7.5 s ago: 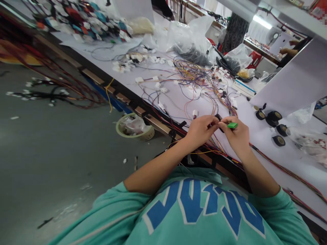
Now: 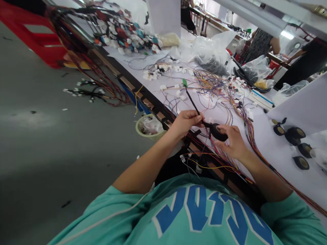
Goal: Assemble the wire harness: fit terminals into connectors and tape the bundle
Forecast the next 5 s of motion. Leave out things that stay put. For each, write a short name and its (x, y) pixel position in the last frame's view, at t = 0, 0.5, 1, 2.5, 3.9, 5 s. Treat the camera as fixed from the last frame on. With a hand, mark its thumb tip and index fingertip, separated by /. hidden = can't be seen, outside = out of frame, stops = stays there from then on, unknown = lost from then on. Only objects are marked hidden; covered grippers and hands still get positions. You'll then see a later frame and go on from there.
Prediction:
black tape roll: (218, 133) (201, 137) (199, 136) (214, 141) (197, 142) (211, 142)
wire harness with green connector: (203, 123) (207, 121) (205, 126) (205, 130) (208, 135) (206, 134)
left hand: (204, 118)/(203, 120) (208, 115)/(211, 117) (205, 120)/(200, 127) (204, 120)/(202, 125) (209, 132)/(202, 136) (208, 130)/(204, 136)
right hand: (213, 140)/(214, 128) (206, 127)/(205, 129) (209, 133)/(203, 126) (211, 151)/(208, 144) (210, 144)/(206, 143) (207, 150)/(207, 141)

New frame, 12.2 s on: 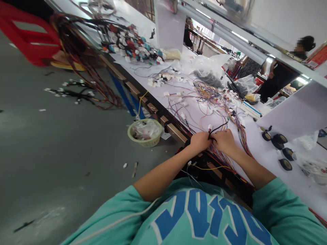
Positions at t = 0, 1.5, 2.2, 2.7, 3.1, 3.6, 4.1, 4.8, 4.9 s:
wire harness with green connector: (210, 137) (207, 140) (206, 143) (197, 141) (196, 140) (190, 140) (193, 139) stops
left hand: (210, 140)/(208, 140) (207, 141)/(204, 142) (201, 143)/(208, 145) (182, 146)/(185, 145) (181, 141)/(183, 136) (177, 140)/(179, 134) (180, 137)/(181, 129) (176, 127)/(174, 124) (175, 127)/(172, 129)
right hand: (213, 139)/(211, 139) (266, 149)/(267, 146) (218, 140)/(213, 138) (198, 133)/(202, 131) (198, 128)/(197, 130) (190, 138)/(190, 135) (192, 134)/(193, 133) (195, 131)/(193, 131) (194, 130)/(193, 131)

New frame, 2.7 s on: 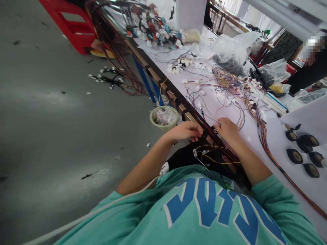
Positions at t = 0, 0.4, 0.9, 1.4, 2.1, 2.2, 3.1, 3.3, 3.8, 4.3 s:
wire harness with green connector: (213, 132) (212, 132) (207, 131) (209, 130) (209, 128) (209, 128) (209, 127) (219, 129) (225, 130) (229, 134)
left hand: (199, 136)/(202, 136) (197, 131)/(200, 126) (194, 129)/(196, 124) (197, 127)/(198, 119) (194, 116)/(192, 113) (193, 116)/(190, 118) (190, 117)/(188, 120) (186, 114)/(186, 111) (214, 130)/(216, 127) (222, 140)/(222, 143)
right hand: (215, 125)/(218, 123) (215, 120)/(214, 121) (206, 128)/(206, 126) (209, 125)/(210, 124) (212, 122)/(209, 122) (210, 121)/(209, 121) (201, 117)/(204, 120) (213, 107)/(213, 108) (218, 97)/(220, 101) (219, 90)/(218, 99)

